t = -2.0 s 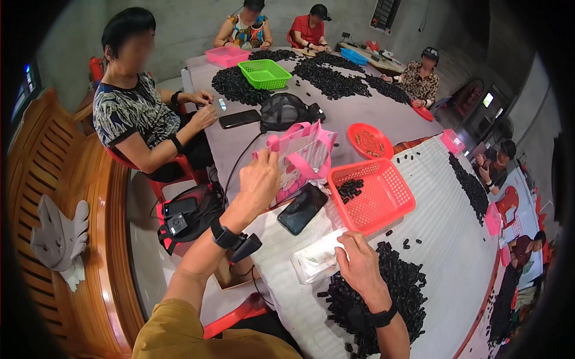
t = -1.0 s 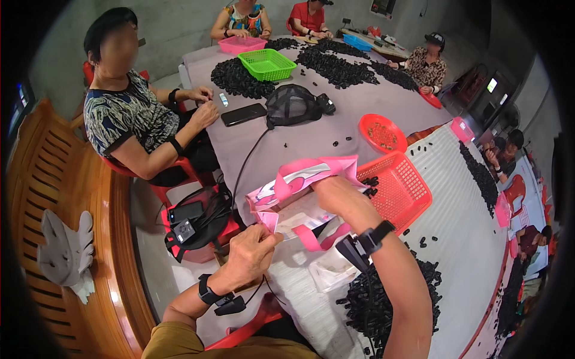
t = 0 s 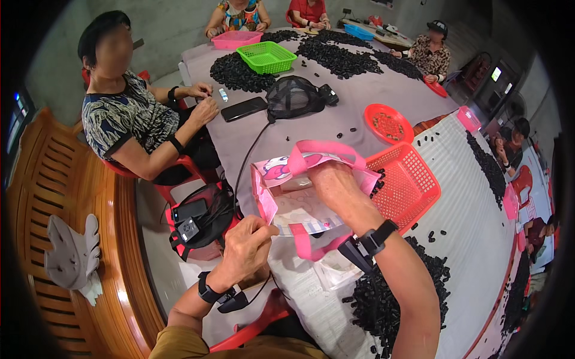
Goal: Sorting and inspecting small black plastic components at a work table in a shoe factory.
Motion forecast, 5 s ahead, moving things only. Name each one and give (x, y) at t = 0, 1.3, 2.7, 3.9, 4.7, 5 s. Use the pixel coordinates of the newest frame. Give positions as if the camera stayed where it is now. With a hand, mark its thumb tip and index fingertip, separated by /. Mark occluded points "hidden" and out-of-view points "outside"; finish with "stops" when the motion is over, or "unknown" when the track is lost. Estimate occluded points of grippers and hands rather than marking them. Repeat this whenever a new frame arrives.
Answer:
pink cartoon tote bag: (305, 193) (292, 190) (199, 267) hidden (278, 295) (278, 295)
white-wrapped trimming knife: hidden (317, 214) outside outside (399, 331) (391, 273)
left hand: (264, 237)/(274, 231) (261, 213)/(265, 211) (190, 267)/(185, 265) (344, 306)/(343, 302) (397, 343)/(400, 339) (398, 282)/(393, 289)
right hand: (314, 174)/(310, 166) (312, 220)/(308, 206) outside/(336, 357) outside (391, 352)/(404, 340) (450, 274)/(454, 263)

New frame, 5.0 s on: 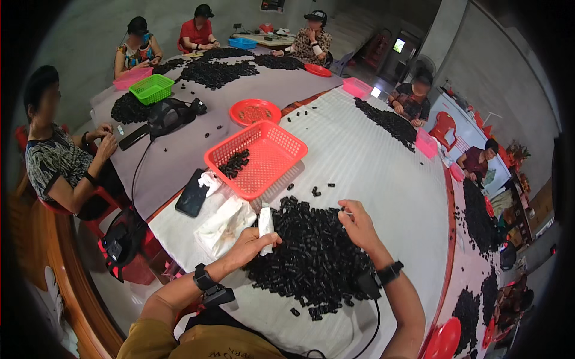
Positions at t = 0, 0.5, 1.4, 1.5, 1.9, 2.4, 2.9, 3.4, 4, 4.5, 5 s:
white-wrapped trimming knife: (266, 229) (295, 187) (295, 208) (291, 219) (289, 333) (283, 336) (288, 334) (298, 346) (301, 347) (307, 345) (279, 315)
pile of black plastic parts: (307, 254) (304, 260) (303, 269) (301, 269) (294, 265) (294, 268) (294, 263) (295, 262) (299, 267) (303, 267) (295, 266)
left hand: (276, 235)/(280, 245) (300, 192)/(293, 189) (297, 219)/(288, 215) (295, 236)/(282, 233) (282, 339)/(289, 336) (279, 338)/(293, 335) (279, 332)/(288, 329) (291, 348)/(301, 344) (292, 347)/(304, 344) (298, 344)/(312, 342) (265, 318)/(267, 312)
right hand: (342, 215)/(342, 204) (316, 197)/(315, 188) (332, 206)/(332, 196) (339, 203)/(341, 197) (327, 232)/(326, 223) (333, 208)/(340, 202) (338, 234)/(342, 222) (345, 250)/(344, 243) (366, 263)/(364, 256) (371, 280)/(377, 270) (350, 286)/(347, 282)

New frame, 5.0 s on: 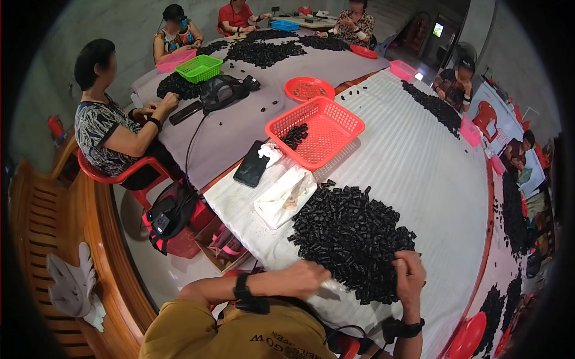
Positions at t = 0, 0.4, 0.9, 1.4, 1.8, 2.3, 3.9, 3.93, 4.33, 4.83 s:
white-wrapped trimming knife: (331, 287) (325, 252) (353, 270) (370, 296) (366, 301) (364, 300) (362, 301) (362, 302) (364, 305) (383, 309)
white tissue pack: (285, 197) (285, 197) (285, 197) (304, 189) (367, 158) (361, 170) (368, 176) (371, 178) (365, 156) (359, 160)
crumpled white tissue: (270, 153) (270, 153) (270, 153) (270, 153) (270, 153) (279, 156) (356, 152) (358, 154) (356, 148) hidden
left hand: (316, 290)/(320, 283) (325, 264)/(330, 265) (305, 233)/(293, 220) (280, 199)/(279, 196) (348, 164)/(340, 158) (280, 159)/(270, 148) (358, 173)/(360, 163) (363, 174)/(362, 163) (354, 159)/(353, 147) (265, 177)/(250, 163)
right hand: (402, 261)/(399, 257) (325, 267)/(317, 249) (355, 268)/(344, 260) (362, 296)/(361, 289) (356, 301)/(355, 296) (355, 298)/(355, 294) (353, 303)/(354, 297) (353, 303)/(354, 297) (354, 306)/(357, 300) (372, 309)/(376, 303)

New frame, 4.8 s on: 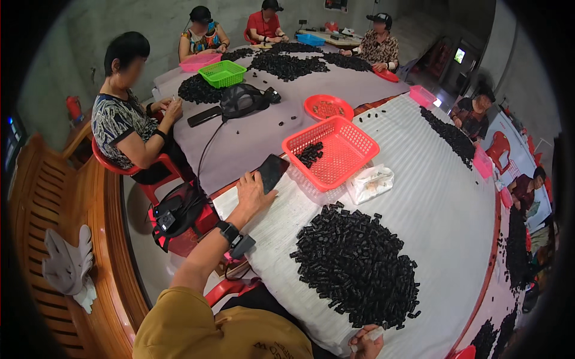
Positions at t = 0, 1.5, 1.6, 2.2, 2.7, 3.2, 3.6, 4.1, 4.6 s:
white-wrapped trimming knife: (373, 335) (357, 329) (356, 332) (387, 342) (339, 326) (326, 287) (430, 315) (411, 305) (424, 288)
black smartphone: (270, 173) (260, 158) (260, 158) hidden hidden hidden hidden hidden hidden
red rectangular plastic basket: (331, 152) (330, 153) (325, 154) (274, 193) stops
left hand: (274, 192)/(260, 177) (314, 167)/(313, 172) (306, 168)/(308, 169) (234, 207)/(239, 210) (302, 295)/(302, 251) (313, 279)/(315, 237) (327, 334)/(346, 328) (328, 335)/(346, 329) (320, 331)/(335, 329)
right hand: (363, 333)/(367, 328) (346, 329)/(348, 323) (345, 331)/(347, 325) (375, 344)/(380, 334) (334, 328)/(348, 318) (330, 289)/(342, 279) (441, 305)/(438, 297) (420, 296)/(420, 286) (431, 280)/(429, 271)

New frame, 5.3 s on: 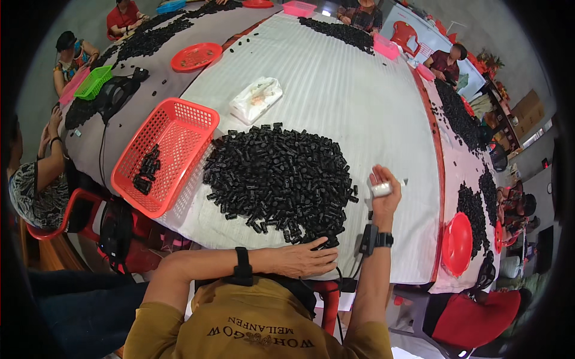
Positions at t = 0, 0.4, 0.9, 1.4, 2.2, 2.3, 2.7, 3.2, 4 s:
white-wrapped trimming knife: (384, 188) (357, 191) (374, 204) (371, 162) (281, 272) (278, 272) (253, 253) stops
small black plastic part: hidden hidden hidden hidden hidden hidden (224, 227) (226, 251) (232, 253)
left hand: (311, 272)/(334, 265) (323, 262)/(336, 244) (322, 242)/(332, 225) (284, 249)/(290, 233) (237, 220)/(233, 213) (242, 218)/(238, 211) (219, 225)/(229, 225) (215, 246)/(238, 246) (221, 246)/(235, 254)
right hand: (391, 175)/(381, 166) (367, 179)/(357, 170) (379, 192)/(374, 185) (376, 150)/(367, 146) (278, 268)/(272, 257) (273, 269)/(269, 259) (254, 249)/(246, 237) (247, 252)/(243, 258) (244, 253)/(245, 257)

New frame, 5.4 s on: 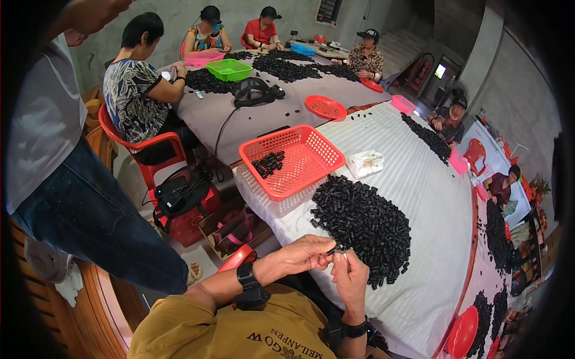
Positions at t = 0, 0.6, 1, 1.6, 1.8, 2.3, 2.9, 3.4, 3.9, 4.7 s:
white-wrapped trimming knife: (342, 258) (352, 261) (359, 259) (357, 259) (355, 262) (360, 258) (354, 258) (352, 259) (366, 259) (363, 269)
small black plastic part: (332, 250) (339, 254) (335, 258) (337, 260) (337, 258) (337, 254) hidden hidden (285, 191) (285, 191)
small black plastic part: hidden hidden hidden hidden hidden hidden hidden (316, 213) (342, 246) (348, 259)
left hand: (332, 240)/(333, 252) (336, 249)/(340, 257) (337, 251)/(340, 259) (335, 254)/(339, 261) (337, 251)/(338, 260) (336, 248)/(334, 257) (307, 214)/(308, 208) (316, 227)/(316, 220) (344, 242)/(344, 245) (345, 258)/(344, 265)
right hand: (337, 255)/(338, 267) (338, 256)/(342, 254) (345, 254)/(346, 251) (346, 255)/(345, 254) (342, 259)/(345, 256) (351, 251)/(349, 253) (354, 251)/(354, 244) (351, 251)/(351, 244) (350, 257)/(358, 250) (349, 263)/(352, 258)

